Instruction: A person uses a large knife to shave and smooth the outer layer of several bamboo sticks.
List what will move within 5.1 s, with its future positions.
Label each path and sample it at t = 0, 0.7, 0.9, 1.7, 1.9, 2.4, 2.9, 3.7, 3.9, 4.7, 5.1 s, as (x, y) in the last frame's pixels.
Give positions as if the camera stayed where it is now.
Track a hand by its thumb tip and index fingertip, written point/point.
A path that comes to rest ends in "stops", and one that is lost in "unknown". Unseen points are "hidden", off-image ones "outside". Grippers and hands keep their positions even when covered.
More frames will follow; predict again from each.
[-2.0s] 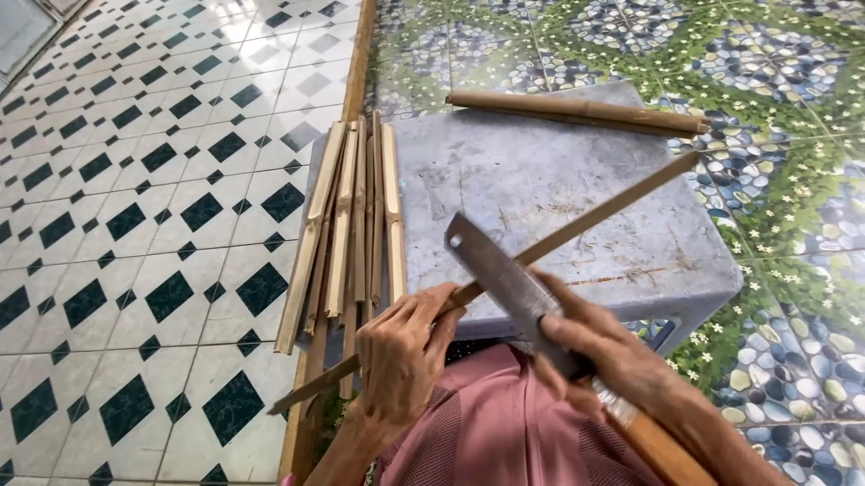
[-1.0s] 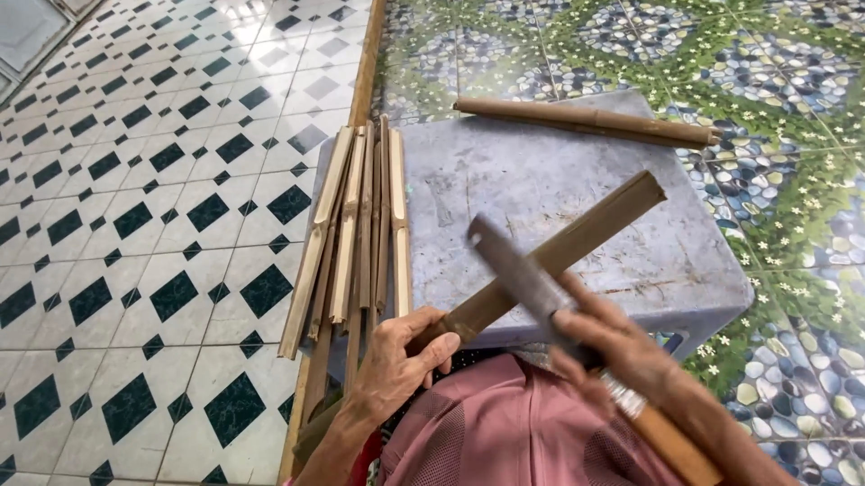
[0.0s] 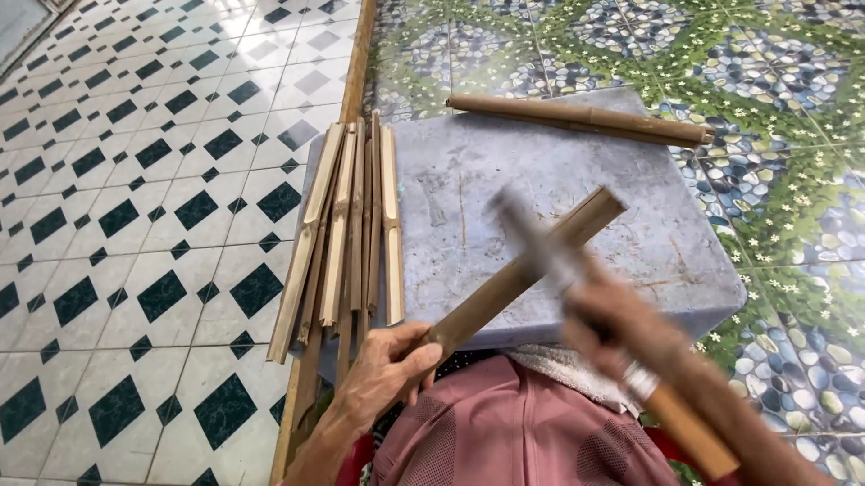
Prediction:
large knife with wooden handle: (605, 331) (630, 301) (617, 304) (622, 312) (616, 319) (671, 296) (665, 267) (590, 309) (569, 335) (569, 332) (608, 299)
dark split bamboo stick: (445, 335) (436, 328) (439, 331) (451, 306) (476, 291) (525, 284) (530, 276) (533, 227) (527, 229) (478, 276) (464, 299)
left hand: (439, 353)/(448, 345) (434, 345)/(443, 336) (442, 350)/(445, 344) (437, 335)/(440, 291) (425, 320)/(457, 279) (445, 364)/(425, 330) (425, 369)/(412, 362) (437, 337)/(415, 323) (435, 332)/(411, 316) (443, 335)/(418, 321) (432, 348)/(414, 336)
right hand: (567, 293)/(564, 295) (609, 255)/(588, 212) (599, 265)/(592, 205) (599, 265)/(595, 278) (600, 276)/(574, 245) (651, 250)/(632, 232) (654, 223)/(629, 198) (574, 263)/(553, 230) (544, 289)/(529, 292) (545, 292)/(539, 251) (592, 257)/(594, 216)

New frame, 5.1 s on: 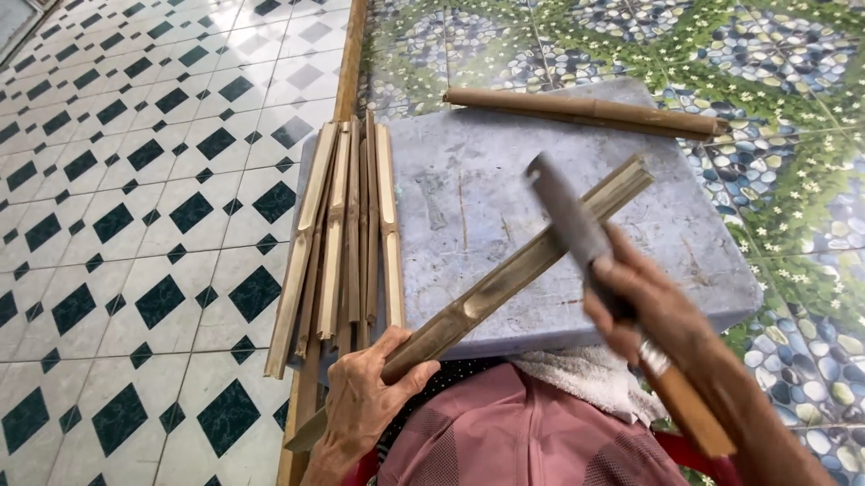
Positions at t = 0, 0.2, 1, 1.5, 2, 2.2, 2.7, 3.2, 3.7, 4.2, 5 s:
large knife with wooden handle: (622, 308) (589, 336) (615, 319) (701, 261) (615, 314) (585, 353) (583, 372) (642, 307) (696, 272) (554, 386) (621, 339)
dark split bamboo stick: (468, 309) (469, 307) (459, 318) (441, 312) (475, 292) (484, 291) (285, 229) (445, 290) (521, 343) (509, 292) (489, 300)
left hand: (436, 362)/(416, 349) (440, 363)/(418, 343) (426, 375)/(410, 357) (411, 371)/(395, 364) (444, 351)/(420, 325) (449, 349)/(425, 327) (371, 235)/(365, 217) (418, 318)/(447, 298) (451, 410)/(453, 417) (461, 359)/(456, 375) (444, 356)/(431, 379)
right hand: (605, 265)/(605, 218) (566, 302)/(559, 250) (589, 280)/(585, 225) (690, 206)/(678, 190) (597, 270)/(590, 221) (563, 314)/(556, 264) (562, 333)/(541, 288) (631, 270)/(599, 220) (686, 235)/(652, 196) (528, 362)/(511, 293) (598, 291)/(596, 246)

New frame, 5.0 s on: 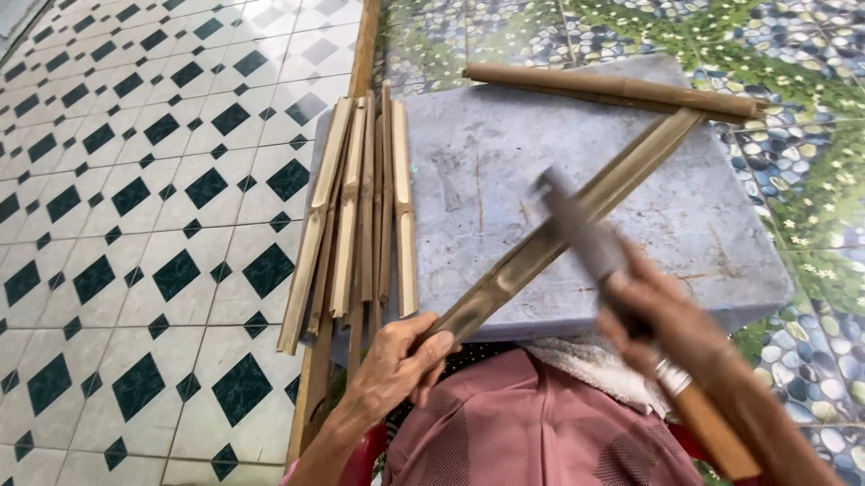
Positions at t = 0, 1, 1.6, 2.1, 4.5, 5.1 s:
large knife with wooden handle: (638, 327) (644, 326) (695, 281) (677, 285) (687, 292) (542, 330)
dark split bamboo stick: (503, 282) (491, 314) (500, 178) (577, 110) (578, 100) (578, 100)
split bamboo stick with pale inside: (316, 213) (316, 213) (316, 213) (316, 213) (308, 215) (464, 258)
left hand: (454, 336)/(440, 359) (440, 363)/(437, 380) (439, 226)/(434, 238) (525, 110)/(520, 115) (295, 235)/(287, 224) (421, 290)/(425, 259)
right hand: (617, 276)/(617, 230) (625, 275)/(610, 240) (693, 235)/(682, 260) (672, 252)/(668, 250) (670, 226)/(655, 258) (506, 293)/(487, 251)

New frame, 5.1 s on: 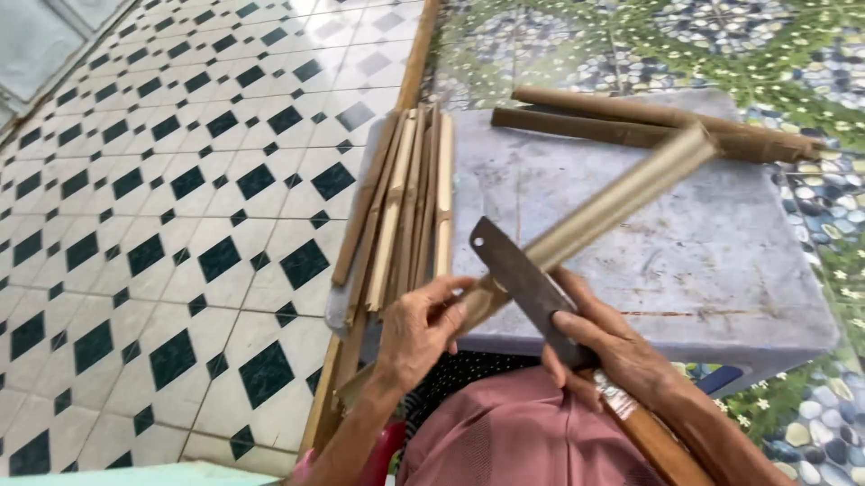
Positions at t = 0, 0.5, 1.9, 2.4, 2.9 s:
large knife with wooden handle: (584, 362) (617, 335) (696, 291) (688, 289) (598, 368)
split bamboo stick with pale inside: (507, 281) (517, 284) (480, 316) (478, 323) (496, 297)
left hand: (465, 308)/(472, 278) (483, 292)/(492, 279) (481, 344)/(463, 304) (480, 347)/(462, 313) (494, 326)/(471, 290)
right hand: (551, 320)/(533, 277) (595, 294)/(594, 248) (677, 251)/(666, 204) (680, 239)/(675, 221) (580, 322)/(565, 271)

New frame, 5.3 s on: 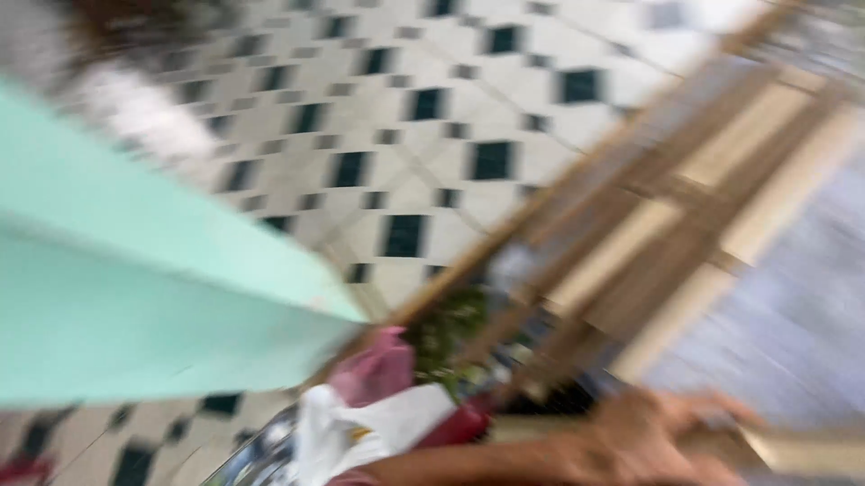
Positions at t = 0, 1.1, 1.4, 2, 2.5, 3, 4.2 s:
split bamboo stick with pale inside: (750, 446) outside (772, 469) outside outside (736, 484) outside
left hand: outside/(762, 421) outside/(812, 459) outside/(769, 436) outside/(852, 480) outside/(808, 470) outside/(753, 463) (754, 479)/outside
right hand: (853, 433)/outside outside outside outside outside outside outside

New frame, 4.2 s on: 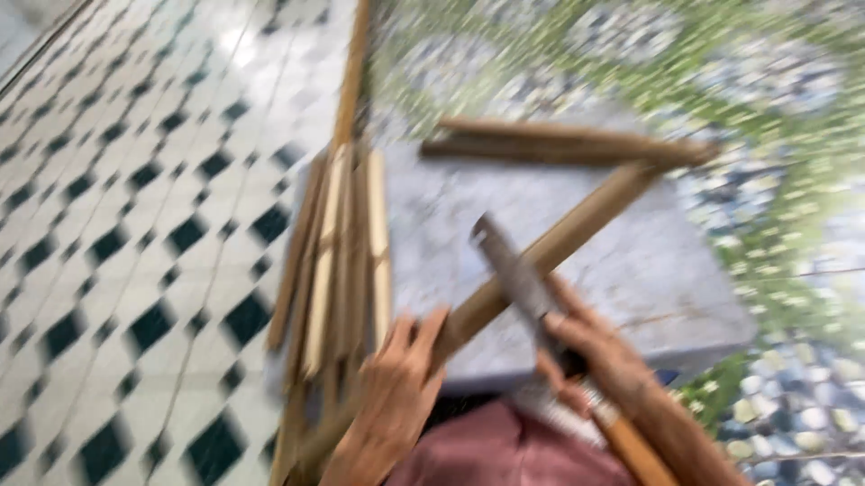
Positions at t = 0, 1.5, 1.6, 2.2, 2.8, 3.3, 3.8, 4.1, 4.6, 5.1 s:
large knife with wooden handle: (574, 364) (527, 399) (547, 376) (623, 320) (556, 382) (626, 320) (582, 379) (553, 394) (586, 391) (603, 330)
split bamboo stick with pale inside: (473, 315) (455, 312) (460, 312) (465, 320) (482, 313) (453, 296) (396, 283) (375, 257) (408, 181) (520, 273)
left hand: (434, 362)/(446, 307) (434, 347)/(440, 315) (428, 362)/(432, 310) (395, 392)/(402, 331) (400, 383)/(409, 344) (348, 354)/(326, 308) (344, 282)/(321, 262) (387, 257)/(334, 221) (403, 261)/(372, 192) (446, 377)/(432, 335)
right hand: (550, 326)/(546, 275) (498, 363)/(482, 306) (523, 340)/(508, 287) (604, 282)/(597, 223) (529, 343)/(521, 295) (615, 282)/(613, 277) (570, 352)/(555, 300) (546, 389)/(536, 328) (569, 342)/(544, 269) (579, 283)/(567, 240)

